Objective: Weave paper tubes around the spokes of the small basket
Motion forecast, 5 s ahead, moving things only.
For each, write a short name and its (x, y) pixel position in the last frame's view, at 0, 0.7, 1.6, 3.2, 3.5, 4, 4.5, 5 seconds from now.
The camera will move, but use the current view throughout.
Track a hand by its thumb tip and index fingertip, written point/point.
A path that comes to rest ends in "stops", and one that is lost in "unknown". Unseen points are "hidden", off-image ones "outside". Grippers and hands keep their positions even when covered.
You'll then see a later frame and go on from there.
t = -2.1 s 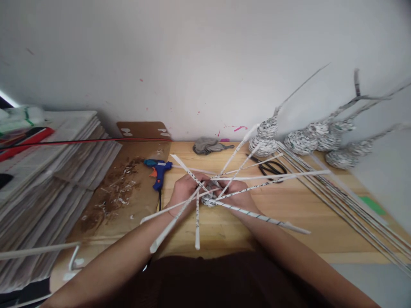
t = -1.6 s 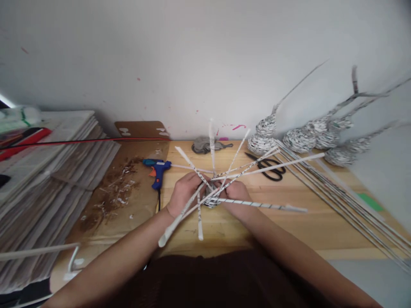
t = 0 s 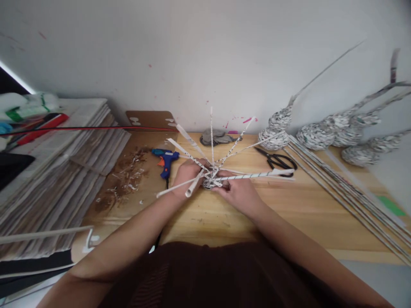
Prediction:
small woven paper basket with spokes: (211, 178) (211, 177) (221, 179) (220, 179) (219, 180) (216, 182) stops
left hand: (208, 169)/(210, 172) (205, 167)/(207, 170) (216, 175)/(220, 173) (211, 178)/(213, 164) (213, 173)/(211, 173) (212, 165)/(212, 167) (219, 166)/(213, 152) (208, 171)/(203, 166)
right hand: (214, 188)/(214, 184) (216, 186)/(216, 179) (225, 164)/(222, 169) unknown

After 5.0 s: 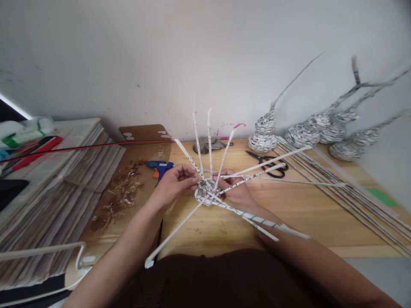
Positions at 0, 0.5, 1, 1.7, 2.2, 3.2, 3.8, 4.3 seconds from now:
left hand: (199, 179)/(195, 174) (206, 182)/(209, 185) (208, 183)/(211, 182) (204, 184)/(207, 183) (205, 183)/(209, 180) (209, 183)/(211, 182) (207, 180)/(211, 181) (205, 179)/(210, 178)
right hand: (212, 177)/(217, 179) (213, 180)/(214, 183) (214, 179)/(218, 185) (209, 191)/(210, 189) (213, 194)/(207, 189) (220, 174)/(224, 174) (220, 175)/(223, 173) (216, 172)/(214, 175)

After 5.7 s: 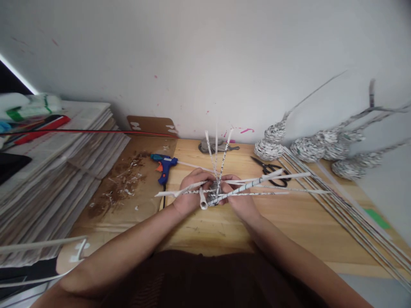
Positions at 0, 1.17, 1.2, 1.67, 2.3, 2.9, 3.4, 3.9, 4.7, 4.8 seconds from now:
left hand: (209, 181)/(215, 183) (209, 190)/(213, 185) (210, 190)/(213, 185) (221, 186)/(216, 183) (223, 182)/(219, 179) (218, 180)/(218, 179) (214, 174)/(212, 173) (215, 178)/(215, 175) (218, 180)/(216, 178) (218, 181)/(216, 179)
right hand: (217, 180)/(219, 181) (219, 183)/(219, 183) (219, 183)/(219, 182) (220, 183)/(219, 183) (224, 179)/(217, 176) (222, 180)/(217, 173) (221, 179)/(221, 180) (217, 187)/(210, 186) (212, 201)/(208, 198) (212, 203)/(205, 201)

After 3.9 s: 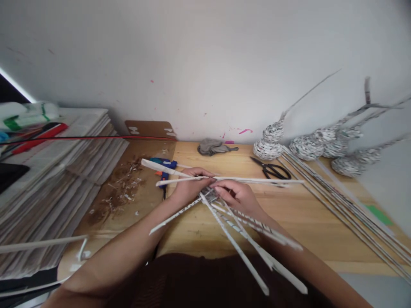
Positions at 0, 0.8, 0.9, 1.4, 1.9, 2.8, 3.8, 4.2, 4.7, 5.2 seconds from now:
left hand: (214, 180)/(215, 177) (218, 182)/(215, 180) (217, 183)/(216, 181) (216, 178)/(214, 176) (215, 177)/(213, 175) (212, 176)/(214, 174) (210, 176)/(215, 177) (209, 179)/(216, 179) (212, 173)/(214, 172) (209, 185)/(213, 163)
right hand: (217, 189)/(210, 188) (212, 204)/(208, 200) (212, 206)/(205, 204) (230, 190)/(222, 184) (234, 173)/(237, 169) (225, 179)/(223, 175) (220, 182)/(220, 177) (220, 180)/(215, 175) (221, 180)/(219, 176) (219, 181)/(215, 178)

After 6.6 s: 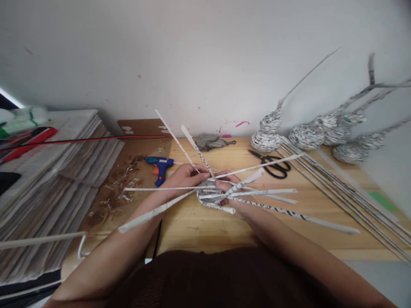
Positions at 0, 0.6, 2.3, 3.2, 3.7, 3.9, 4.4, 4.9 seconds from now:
small woven paper basket with spokes: (210, 193) (210, 192) (211, 193) (214, 187) (214, 183) (213, 185) (211, 187) (211, 190)
left hand: (213, 177)/(215, 178) (219, 174)/(218, 176) (214, 178)/(213, 177) (214, 172)/(214, 172) (209, 170)/(213, 169) (211, 172)/(215, 171) (211, 169)/(211, 176) (213, 176)/(215, 176)

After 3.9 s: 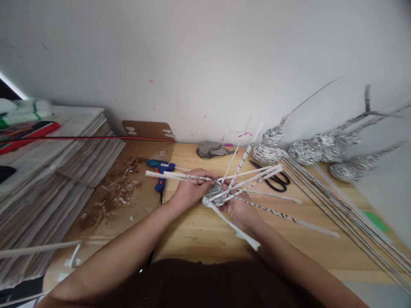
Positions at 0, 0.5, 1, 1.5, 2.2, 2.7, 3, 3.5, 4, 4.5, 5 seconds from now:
left hand: (214, 181)/(218, 180) (213, 178)/(213, 184) (215, 185)/(217, 185) (216, 187)/(218, 188) (212, 177)/(213, 179) (214, 179)/(215, 180) (215, 182)/(218, 182) stops
right hand: (220, 183)/(219, 182) (218, 187)/(217, 184) (219, 189)/(218, 182) (218, 191)/(219, 184) (221, 183)/(220, 181) (223, 182)/(224, 180) (226, 181)/(226, 178) (236, 179)/(234, 178) (220, 186)/(225, 189) (220, 188)/(225, 191) (218, 187)/(215, 185)

